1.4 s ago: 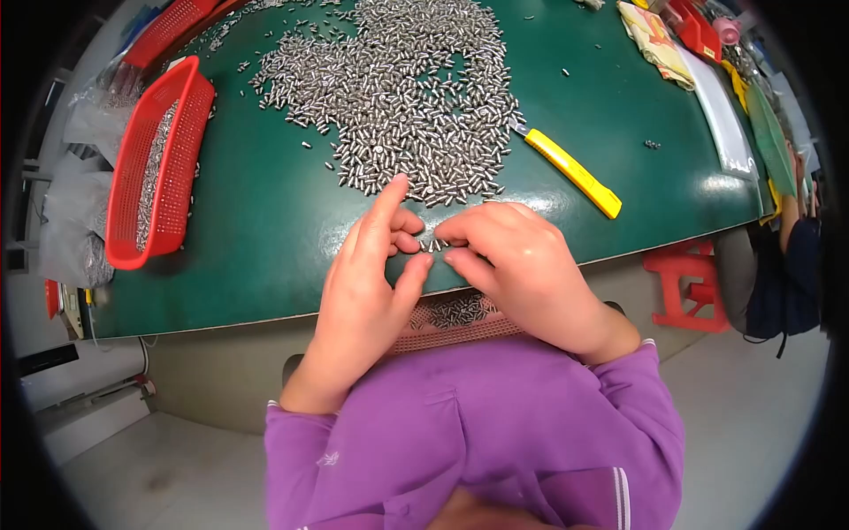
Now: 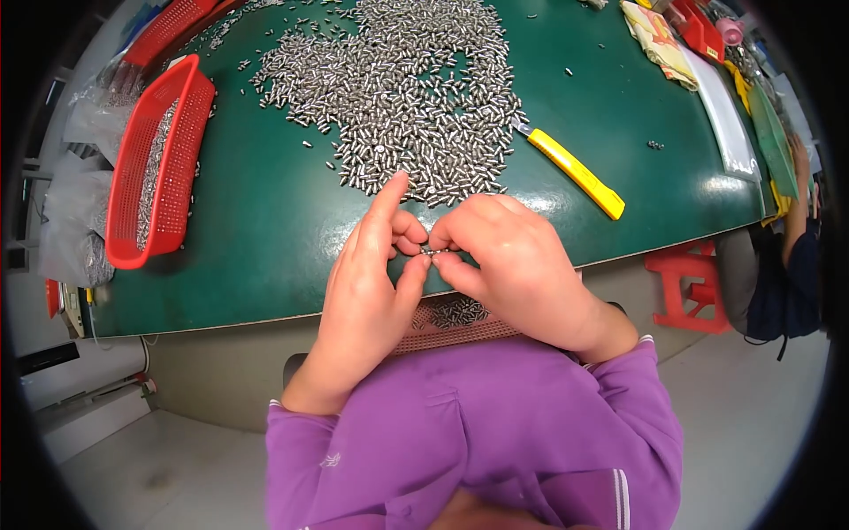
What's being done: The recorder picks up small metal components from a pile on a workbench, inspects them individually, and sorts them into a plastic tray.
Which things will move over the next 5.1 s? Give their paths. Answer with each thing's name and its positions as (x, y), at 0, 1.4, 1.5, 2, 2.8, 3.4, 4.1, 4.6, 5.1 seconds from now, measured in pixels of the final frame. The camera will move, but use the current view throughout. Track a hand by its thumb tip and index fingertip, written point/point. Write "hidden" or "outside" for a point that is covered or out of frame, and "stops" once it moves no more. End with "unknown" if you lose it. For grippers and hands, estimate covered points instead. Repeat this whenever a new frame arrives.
small bunch of metal pins: hidden hidden hidden hidden (437, 207) (433, 221) (429, 220) stops
left hand: (416, 259)/(404, 172) (410, 262)/(401, 181) (407, 260)/(396, 179) (381, 245)/(362, 179) (421, 220)/(422, 159) (415, 227)/(414, 162) (419, 232)/(405, 155) (412, 233)/(405, 156) (412, 234)/(410, 155)
right hand: (449, 259)/(452, 245) (441, 256)/(441, 239) (442, 257)/(443, 238) (452, 312)/(447, 298) (459, 217)/(462, 208) (457, 231)/(453, 214) (450, 231)/(448, 212) stops

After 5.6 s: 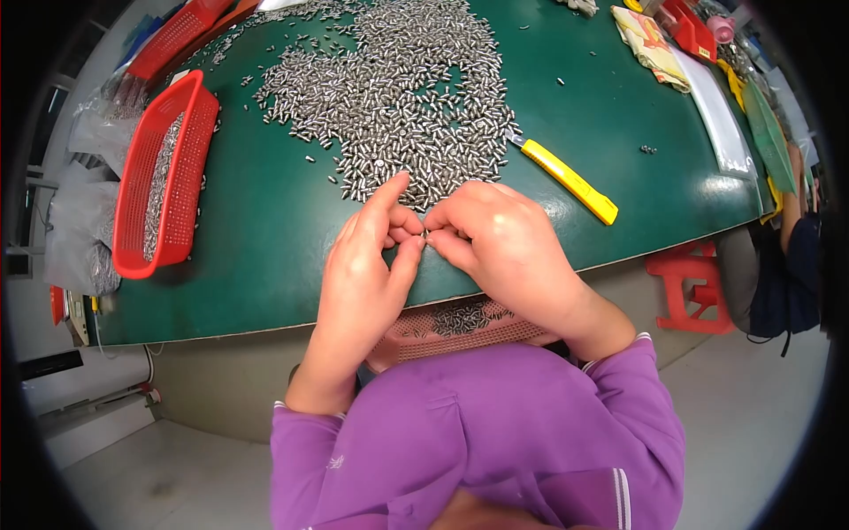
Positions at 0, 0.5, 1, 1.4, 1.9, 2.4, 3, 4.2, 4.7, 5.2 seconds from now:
left hand: (414, 239)/(407, 176) (413, 250)/(409, 190) (414, 250)/(416, 194) (413, 248)/(411, 189) (410, 249)/(407, 190) (391, 256)/(387, 180) (378, 252)/(360, 177) (419, 240)/(414, 169) (411, 239)/(394, 164) (416, 246)/(408, 172)
right hand: (441, 237)/(441, 228) (440, 243)/(443, 233) (437, 244)/(442, 234) (435, 243)/(440, 233) (438, 244)/(440, 236) (444, 243)/(442, 231) (442, 292)/(433, 275) (458, 234)/(451, 217) (444, 235)/(430, 219) (447, 241)/(459, 226)

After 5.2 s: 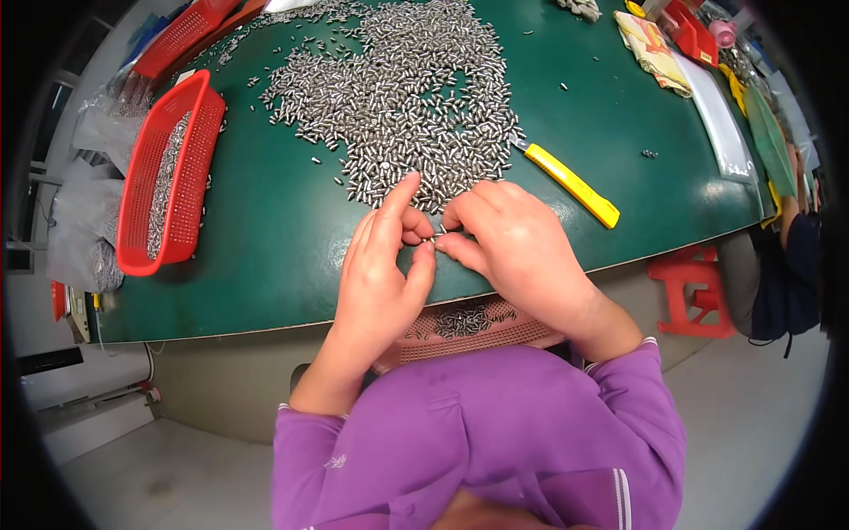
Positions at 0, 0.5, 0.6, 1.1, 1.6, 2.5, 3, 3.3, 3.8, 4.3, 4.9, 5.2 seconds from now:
pink plastic tray: (464, 327) (464, 327) (464, 327) (464, 327) (464, 327) (464, 327) (464, 327) (464, 327) (469, 308) (468, 291) (463, 326) (463, 326)
pile of metal pins: (409, 105) (409, 105) (409, 105) (409, 105) (409, 105) (409, 105) (409, 105) (409, 105) (409, 105) (409, 105) (409, 105) (405, 87)
left hand: (421, 247)/(414, 175) (415, 246)/(406, 173) (414, 245)/(403, 172) (423, 244)/(416, 182) (424, 247)/(422, 184) (395, 243)/(383, 168) (395, 240)/(385, 169) (394, 237)/(382, 168) (396, 217)/(392, 156) (401, 218)/(398, 159) (325, 190)/(296, 148) (381, 158)/(324, 114)
right hand: (452, 243)/(464, 228) (454, 242)/(463, 231) (454, 239)/(460, 228) (447, 245)/(453, 234) (453, 249)/(458, 235) (438, 257)/(433, 232) (488, 351)/(479, 331) (563, 313)/(569, 306) (545, 284)/(558, 266) (536, 277)/(556, 278) (579, 232)/(573, 203) (487, 221)/(485, 161)

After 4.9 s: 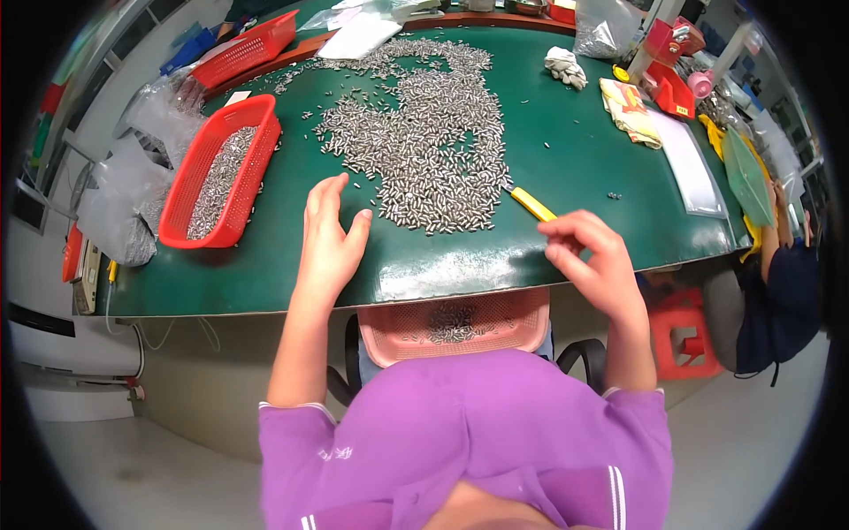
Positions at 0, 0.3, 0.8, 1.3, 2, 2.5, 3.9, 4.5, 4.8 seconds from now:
left hand: (357, 211)/(340, 174) (402, 193)/(360, 153) (448, 243)/(438, 186) (451, 240)/(437, 182) (432, 269)/(431, 215) (434, 272)/(430, 215) (428, 272)/(426, 215) (437, 275)/(436, 219) (434, 275)/(434, 219)
right hand: (549, 251)/(544, 229) (480, 244)/(481, 198) (466, 242)/(459, 212) (472, 237)/(470, 217) (462, 259)/(467, 248) (459, 267)/(461, 256) stops

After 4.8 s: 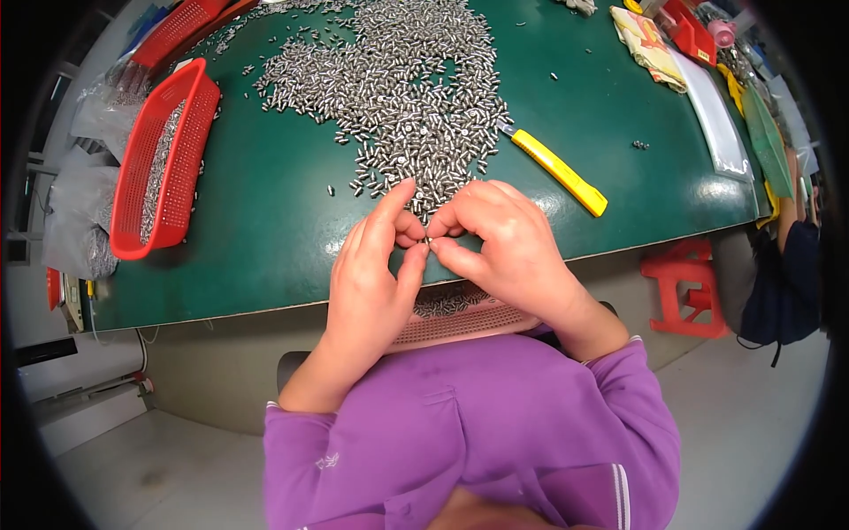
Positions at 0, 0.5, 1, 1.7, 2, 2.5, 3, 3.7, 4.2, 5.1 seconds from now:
small bunch of metal pins: (426, 240) (428, 240) (427, 241) (427, 241) (428, 241) (420, 246) (448, 290) hidden hidden hidden
small bunch of metal pins: hidden hidden hidden hidden hidden hidden hidden (429, 225) (431, 231) (421, 242)
left hand: (416, 249)/(408, 180) (416, 249)/(409, 183) (419, 248)/(410, 180) (415, 254)/(402, 175) (411, 255)/(392, 169) (403, 250)/(381, 169) (404, 249)/(390, 174) (415, 240)/(410, 175) (413, 241)/(414, 179) (409, 250)/(407, 179)
right hand: (442, 243)/(446, 232) (441, 244)/(445, 232) (447, 246)/(449, 233) (445, 248)/(444, 232) (444, 248)/(442, 231) (437, 256)/(437, 240) (454, 291)/(449, 276) (450, 234)/(449, 215) (450, 236)/(447, 221) (452, 239)/(444, 233)

